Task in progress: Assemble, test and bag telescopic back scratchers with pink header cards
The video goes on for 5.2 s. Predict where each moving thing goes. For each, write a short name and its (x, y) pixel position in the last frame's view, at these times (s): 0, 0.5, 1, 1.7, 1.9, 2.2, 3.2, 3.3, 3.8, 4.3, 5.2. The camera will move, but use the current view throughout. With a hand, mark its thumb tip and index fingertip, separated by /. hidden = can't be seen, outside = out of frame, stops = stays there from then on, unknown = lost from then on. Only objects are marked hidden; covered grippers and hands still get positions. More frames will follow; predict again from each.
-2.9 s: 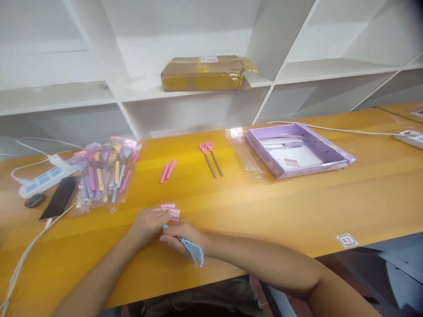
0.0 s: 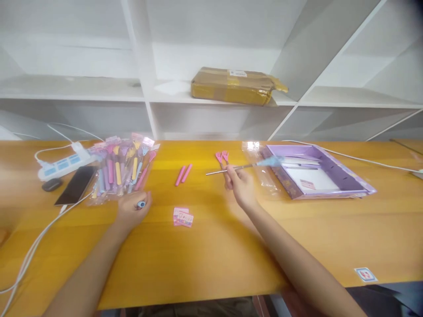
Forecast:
blue back scratcher claw with metal rod: (247, 166) (241, 161) (240, 165) (239, 167) (235, 166) (232, 171) stops
blue handle grip: (141, 204) (146, 203) (153, 182) (182, 172) (183, 171) (185, 168) (176, 177) stops
pink back scratcher claw with metal rod: (151, 161) (151, 161) (151, 161) (151, 161) (151, 161) (151, 161) (156, 171) (175, 186) (190, 221) (188, 229) (189, 231)
pink handle grip: (142, 180) (142, 180) (142, 180) (142, 180) (142, 180) (142, 180) (136, 184) (156, 201) (169, 265) (163, 272) (157, 267)
pink header card: hidden hidden hidden hidden hidden hidden (174, 153) (199, 168) (206, 199) (199, 202) (204, 208)
clear plastic bag: (147, 170) (147, 170) (147, 170) (147, 170) (147, 170) (147, 170) (149, 178) (168, 192) (179, 242) (175, 251) (174, 250)
left hand: (148, 195)/(137, 211) (153, 195)/(140, 207) (155, 183)/(157, 183) (189, 174)/(178, 169) (189, 174)/(183, 166) (189, 170)/(182, 166) (145, 184)/(141, 190) (158, 198)/(155, 205) (201, 218)/(200, 220) (199, 229)/(200, 217) (197, 236)/(201, 225)
right hand: (226, 166)/(221, 172) (242, 163)/(240, 168) (241, 168)/(238, 169) (235, 171)/(235, 168) (231, 171)/(231, 167) (232, 169)/(230, 165) (251, 168)/(244, 166) (225, 182)/(221, 177) (202, 204)/(202, 208) (203, 212)/(201, 203) (221, 200)/(212, 206)

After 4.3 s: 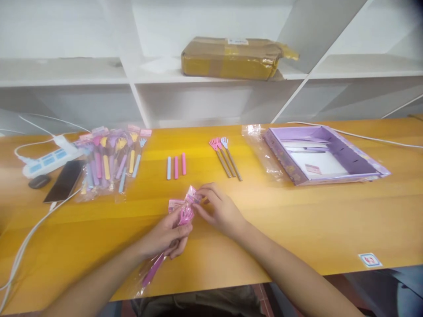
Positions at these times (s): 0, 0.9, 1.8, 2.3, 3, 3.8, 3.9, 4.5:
pink back scratcher claw with metal rod: (182, 222) (183, 224) (181, 232) (182, 235) (202, 223) (211, 227) (212, 228) (209, 216)
pink handle grip: (154, 269) (148, 265) (136, 265) (138, 266) (179, 248) (183, 244) (182, 242) (184, 234)
pink header card: (192, 195) (199, 201) (212, 194) (180, 209) stops
clear plastic bag: (168, 246) (166, 243) (159, 249) (156, 254) hidden (267, 156) (272, 159) (271, 150)
left hand: (193, 223)/(196, 208) (192, 230)/(197, 216) (192, 246)/(203, 220) (189, 247)/(198, 237) (190, 268)/(187, 267) (191, 263)/(182, 256) (190, 261)/(180, 254) (188, 240)/(181, 246)
right hand: (198, 204)/(196, 195) (217, 191)/(207, 198) (214, 187)/(212, 194) (196, 193)/(191, 191) (281, 144)/(263, 139) (266, 133)/(268, 139) (265, 138)/(269, 145) (258, 140)/(257, 142)

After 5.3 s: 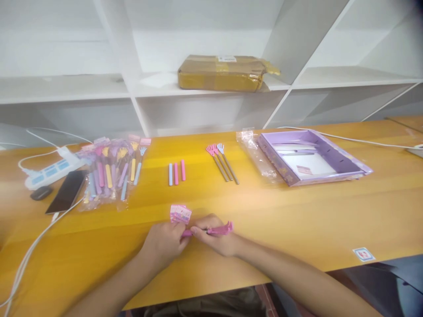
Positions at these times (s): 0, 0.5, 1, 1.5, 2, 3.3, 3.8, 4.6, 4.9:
pink back scratcher claw with metal rod: (213, 232) (221, 233) (223, 241) (308, 171) (243, 149) (234, 158) (233, 160) stops
pink handle grip: (186, 233) (192, 229) (193, 233) (142, 214) (154, 171) (166, 175) stops
left hand: (184, 233)/(180, 237) (182, 222)/(187, 222) (185, 223)/(190, 223) (146, 213)/(138, 222) (157, 176)/(155, 165) (166, 181)/(169, 177) (167, 182)/(171, 176) (165, 183)/(169, 175) (154, 176)/(163, 169)
right hand: (192, 231)/(204, 243) (197, 232)/(214, 239) (197, 234)/(207, 246) (290, 153)/(284, 173) (238, 147)/(249, 153) (236, 163)/(235, 159) (235, 163)/(234, 161) (247, 158)/(242, 162) (244, 164)/(237, 167)

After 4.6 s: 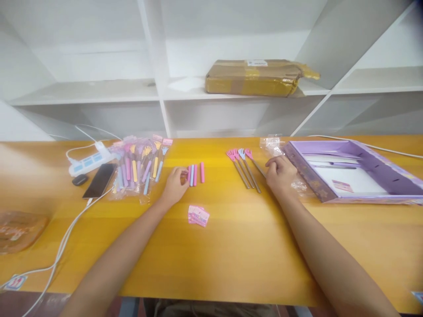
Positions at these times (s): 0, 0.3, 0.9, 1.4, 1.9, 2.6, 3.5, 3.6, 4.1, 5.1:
blue back scratcher claw with metal rod: (164, 154) (164, 154) (163, 154) (166, 152) (225, 193) (213, 237) (197, 234) (198, 236) (202, 236) (204, 240)
blue handle grip: (159, 171) hidden hidden hidden hidden (212, 296) (179, 278) (178, 279) (176, 282) (176, 283)
pink header card: (167, 142) (167, 142) (167, 142) (172, 139) (249, 176) (213, 208) (208, 203) (211, 205) (213, 210) (213, 213)
clear plastic bag: (161, 163) (161, 163) (162, 160) (163, 158) (219, 199) (214, 261) (189, 255) (189, 256) (190, 257) (191, 261)
left hand: (185, 181)/(189, 174) (176, 173)/(184, 167) (166, 170)/(168, 163) (161, 165)/(159, 162) (202, 205)/(210, 197) (217, 229)/(219, 225) (207, 212)/(206, 219) (209, 217)/(211, 221) (212, 227)/(216, 230) (216, 233)/(216, 237)
right hand: (273, 164)/(267, 168) (271, 170)/(263, 173) (244, 190)/(240, 199) (242, 190)/(239, 199) (228, 202)/(217, 193) (214, 253)/(201, 267) (227, 214)/(234, 220) (227, 215)/(233, 219) (221, 214)/(218, 211) (219, 218)/(216, 211)

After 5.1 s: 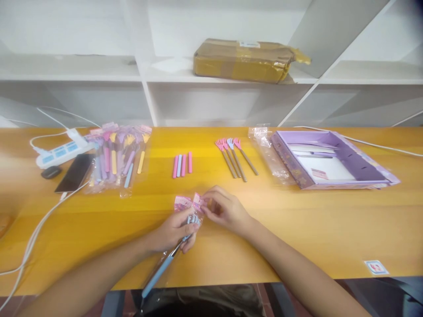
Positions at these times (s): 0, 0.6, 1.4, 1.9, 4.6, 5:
blue back scratcher claw with metal rod: (187, 231) (188, 231) (187, 229) (180, 258) (211, 210) (233, 264)
blue handle grip: (157, 276) (156, 275) (147, 266) (135, 270) (191, 227) (197, 243)
pink header card: (198, 203) (199, 206) (206, 210) (192, 205) (186, 206) (186, 206)
clear plastic bag: (172, 253) (171, 252) (167, 254) (160, 267) (262, 134) (262, 134)
left hand: (200, 223)/(200, 227) (201, 224)/(202, 225) (201, 227)/(201, 200) (198, 266)/(206, 261) (198, 236)/(188, 238) (197, 239)/(195, 248)
right hand: (204, 208)/(201, 201) (206, 203)/(204, 196) (208, 201)/(208, 204) (190, 196)/(195, 199) (247, 175)/(243, 171) (202, 248)/(208, 269)

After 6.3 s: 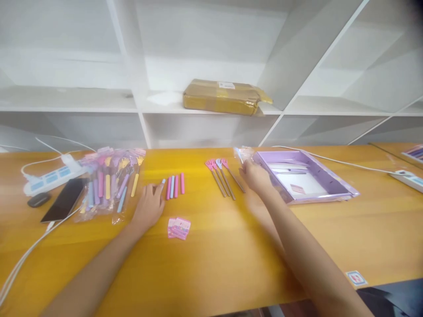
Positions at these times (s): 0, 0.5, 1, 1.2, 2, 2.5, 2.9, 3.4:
blue back scratcher claw with metal rod: (242, 162) (237, 165) (236, 175) stops
blue handle grip: (162, 184) (168, 188) stops
bagged yellow back scratcher: (136, 179) (136, 179) (136, 179) (134, 172) (168, 241) (167, 263) (164, 273) (165, 277)
left hand: (160, 196)/(163, 183) (167, 197)/(169, 185) (159, 194)/(163, 183) (140, 187)/(138, 181) (166, 244)/(173, 244) (194, 233)/(197, 229) (190, 236)/(189, 225) (193, 245)/(195, 233)
right hand: (242, 168)/(244, 170) (240, 172)/(240, 169) (243, 172)/(243, 167) (241, 179)/(240, 172) (202, 203)/(200, 202) (202, 211)/(201, 207) (202, 224)/(202, 216) (196, 231)/(191, 220)

